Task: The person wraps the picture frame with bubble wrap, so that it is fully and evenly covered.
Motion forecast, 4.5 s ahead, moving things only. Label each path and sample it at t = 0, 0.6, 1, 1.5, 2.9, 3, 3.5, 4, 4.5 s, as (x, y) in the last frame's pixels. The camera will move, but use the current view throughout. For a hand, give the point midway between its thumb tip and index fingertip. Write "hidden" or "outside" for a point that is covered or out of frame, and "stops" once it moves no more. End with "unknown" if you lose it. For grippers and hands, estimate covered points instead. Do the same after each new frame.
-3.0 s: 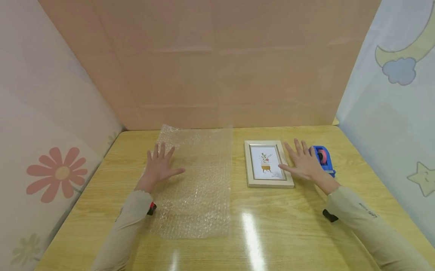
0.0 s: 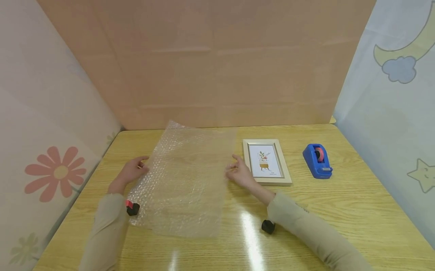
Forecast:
left hand: (149, 164) (142, 176) (142, 173) (137, 178) (137, 169) (141, 166) (202, 164) (243, 175) (254, 179)
right hand: (233, 165) (236, 155) (238, 162) (239, 159) (239, 163) (241, 160) (267, 144) (282, 139) (283, 142)

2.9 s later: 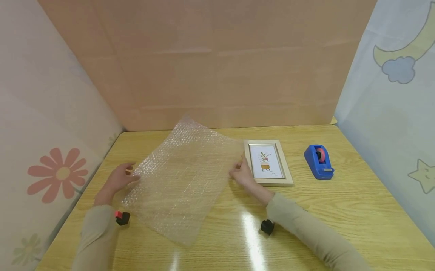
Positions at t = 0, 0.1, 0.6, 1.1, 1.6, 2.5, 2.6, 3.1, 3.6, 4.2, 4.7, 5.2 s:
wooden picture frame: (266, 162) (266, 162) (266, 162) (266, 162) (267, 162) (267, 165) (268, 164) (271, 166) (273, 161) (256, 153) (240, 150) (220, 148)
left hand: (138, 170) (142, 167) (203, 165) (245, 175) (255, 179) (259, 182) (259, 182) (258, 183) (259, 176) (241, 169) (222, 165) (203, 162)
right hand: (240, 164) (242, 161) (269, 145) (283, 140) (284, 143) (286, 145) (287, 145) (292, 144) (294, 141) (280, 141) (265, 141) (245, 146)

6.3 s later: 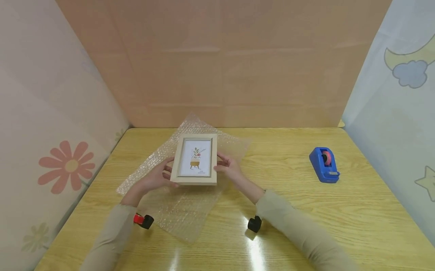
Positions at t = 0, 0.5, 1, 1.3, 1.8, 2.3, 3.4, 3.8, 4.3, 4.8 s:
wooden picture frame: (196, 158) (189, 162) stops
left hand: (178, 173) (172, 176) (174, 180) (174, 180) (171, 183) (170, 182) (169, 181) (172, 181) stops
right hand: (218, 161) (210, 166) (209, 167) (209, 171) (209, 180) (208, 179) (208, 179) (213, 179) (204, 203) (203, 229)

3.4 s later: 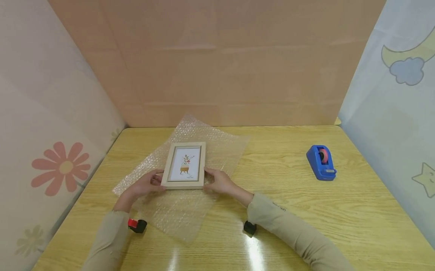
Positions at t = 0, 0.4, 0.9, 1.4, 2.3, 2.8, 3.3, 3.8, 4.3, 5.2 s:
clear bubble wrap sheet: (186, 172) (188, 172) (189, 173) (189, 173) (191, 171) (197, 167) stops
wooden picture frame: (186, 164) (188, 164) (188, 164) (188, 164) (191, 165) (197, 168) stops
left hand: (167, 181) (170, 181) (170, 182) (170, 182) (172, 183) (175, 183) (174, 164) (174, 160) (179, 167) (183, 172)
right hand: (205, 178) (211, 178) (202, 203) (201, 229) (201, 205) (210, 182) (213, 167) stops

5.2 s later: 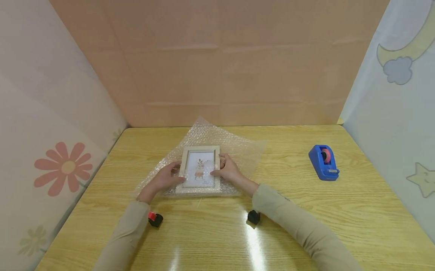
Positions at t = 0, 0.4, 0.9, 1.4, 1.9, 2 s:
right hand: (217, 165) (220, 166) (226, 154) (234, 137) stops

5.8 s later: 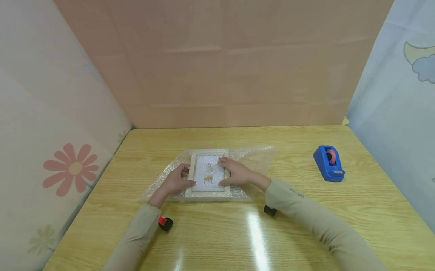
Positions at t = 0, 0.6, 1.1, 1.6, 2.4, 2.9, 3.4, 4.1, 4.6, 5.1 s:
clear bubble wrap sheet: (209, 174) (210, 174) (209, 175) (210, 174) (221, 174) (225, 174) stops
left hand: (195, 176) (164, 174) (149, 195) (150, 184) (193, 173) (212, 178) (216, 184) (220, 187) (222, 189) (221, 190)

